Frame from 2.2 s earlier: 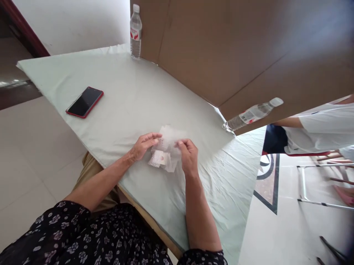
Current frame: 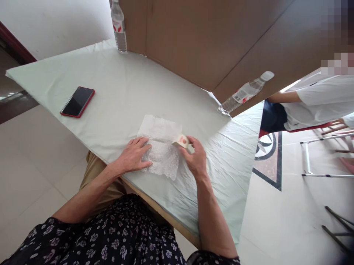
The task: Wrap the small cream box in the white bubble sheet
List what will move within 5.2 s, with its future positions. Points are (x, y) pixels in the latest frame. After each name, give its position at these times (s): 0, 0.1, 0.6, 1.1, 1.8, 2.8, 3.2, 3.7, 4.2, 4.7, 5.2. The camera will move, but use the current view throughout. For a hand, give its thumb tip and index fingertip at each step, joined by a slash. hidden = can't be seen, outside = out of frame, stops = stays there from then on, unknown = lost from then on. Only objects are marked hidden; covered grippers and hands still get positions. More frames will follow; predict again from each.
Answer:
small cream box: (181, 142) (196, 147) (204, 149) (204, 150) (203, 150) (194, 144) (159, 139) stops
white bubble sheet: (159, 146) (159, 146) (160, 143) (159, 139) (159, 139) (159, 139) (159, 139) (159, 139) (159, 139) (162, 137) (162, 129)
left hand: (148, 162)/(152, 149) (148, 162)/(151, 149) (150, 159)/(152, 146) (151, 155)/(151, 143) (150, 153)/(151, 143) (149, 154)/(149, 135) (150, 153)/(150, 134) (148, 153)/(149, 134) (142, 166)/(146, 151) (151, 151)/(147, 150) (159, 136)/(157, 136)
right hand: (179, 147)/(184, 137) (194, 149)/(200, 143) (175, 151)/(178, 139) (199, 152)/(212, 144) (155, 138)/(156, 129) (188, 146)/(194, 136) (158, 145)/(158, 130) (161, 144)/(163, 131) (161, 164)/(159, 160) (157, 160)/(160, 152) (168, 135)/(169, 137)

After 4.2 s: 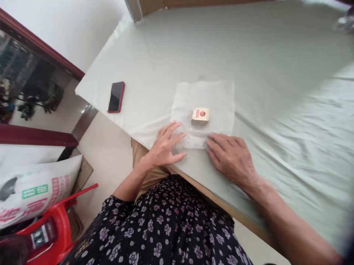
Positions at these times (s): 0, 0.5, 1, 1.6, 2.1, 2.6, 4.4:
white bubble sheet: (202, 116) (203, 114) (203, 103) (204, 112) (205, 113) (198, 113) (210, 115)
left hand: (183, 152)/(185, 134) (191, 134)/(187, 134) (199, 114)/(196, 115) (198, 122)/(197, 123) (198, 122)/(197, 124) (180, 125)/(180, 118) (191, 126)/(199, 128)
right hand: (207, 149)/(204, 144) (200, 144)/(203, 134) (213, 109)/(215, 112) (209, 122)/(210, 123) (216, 123)/(212, 121) (199, 133)/(195, 126) (213, 137)/(211, 129)

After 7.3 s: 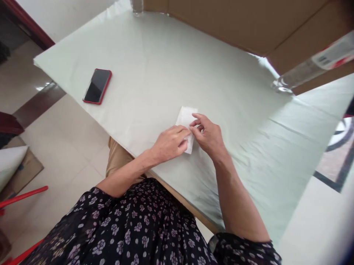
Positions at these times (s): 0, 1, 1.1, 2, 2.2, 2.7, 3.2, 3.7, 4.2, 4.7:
small cream box: (187, 146) (189, 147) (188, 148) (192, 137) (191, 133) (185, 135) (186, 136) (186, 133) (185, 129) (187, 128)
white bubble sheet: (187, 130) (188, 139) (189, 142) (189, 131) (190, 127) (186, 126) stops
left hand: (183, 140)/(191, 135) (183, 138)/(182, 126) (183, 139)/(184, 127) (185, 128)/(178, 132) (189, 124)/(188, 126) (185, 133)/(182, 112) (186, 136)/(185, 111) (184, 129)/(185, 114) (184, 123)/(184, 115) (182, 123)/(184, 112)
right hand: (193, 128)/(192, 115) (192, 134)/(187, 136) (190, 142)/(183, 141) (184, 138)/(193, 114) (187, 128)/(195, 111) (190, 123)/(195, 112) (192, 109)/(193, 103) (194, 117)/(194, 111) (190, 133)/(184, 126) (184, 135)/(192, 112)

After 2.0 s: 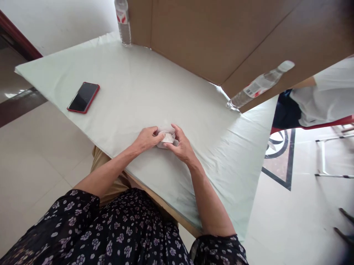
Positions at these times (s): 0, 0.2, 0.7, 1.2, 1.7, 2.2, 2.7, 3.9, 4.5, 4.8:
small cream box: (167, 140) (166, 137) (162, 139) (163, 140) (164, 138) (163, 134) (164, 133) (166, 132) stops
white bubble sheet: (167, 137) (167, 133) (164, 133) (165, 135) (164, 135) (164, 134) (165, 134) (166, 132) stops
left hand: (163, 134)/(158, 138) (166, 130)/(165, 132) (163, 138)/(161, 121) (164, 140)/(163, 121) (163, 135)/(164, 123) (162, 130)/(163, 124) (161, 130)/(162, 122) (158, 133)/(160, 119) (161, 136)/(163, 125) (160, 135)/(161, 120)
right hand: (162, 142)/(169, 123) (165, 134)/(172, 121) (167, 130)/(171, 122) (168, 119)/(169, 114) (170, 125)/(169, 120) (168, 138)/(162, 133) (163, 140)/(168, 121) (169, 137)/(176, 123) (168, 137)/(172, 127) (169, 132)/(171, 123)

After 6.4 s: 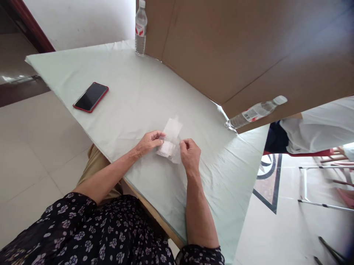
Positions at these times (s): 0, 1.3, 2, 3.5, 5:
small cream box: (165, 149) (203, 164) stops
white bubble sheet: (170, 141) (171, 142) (161, 150) (162, 147) (160, 147)
left hand: (163, 141)/(166, 136) (158, 141)/(162, 134) (143, 150)/(141, 144) (148, 145)/(149, 143) unknown
right hand: (182, 141)/(180, 145) (177, 144)/(176, 139) (166, 163)/(164, 161) (180, 155)/(180, 151) (180, 156)/(180, 151)

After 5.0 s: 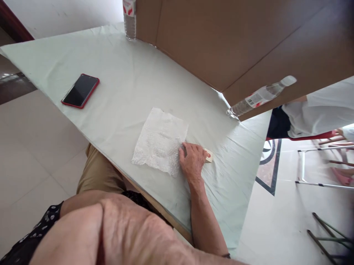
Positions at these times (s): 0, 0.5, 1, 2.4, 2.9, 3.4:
right hand: (182, 148)/(181, 144) (181, 148)/(180, 144) (182, 148)/(181, 144) (212, 178)/(203, 165) outside (179, 169)/(169, 165)

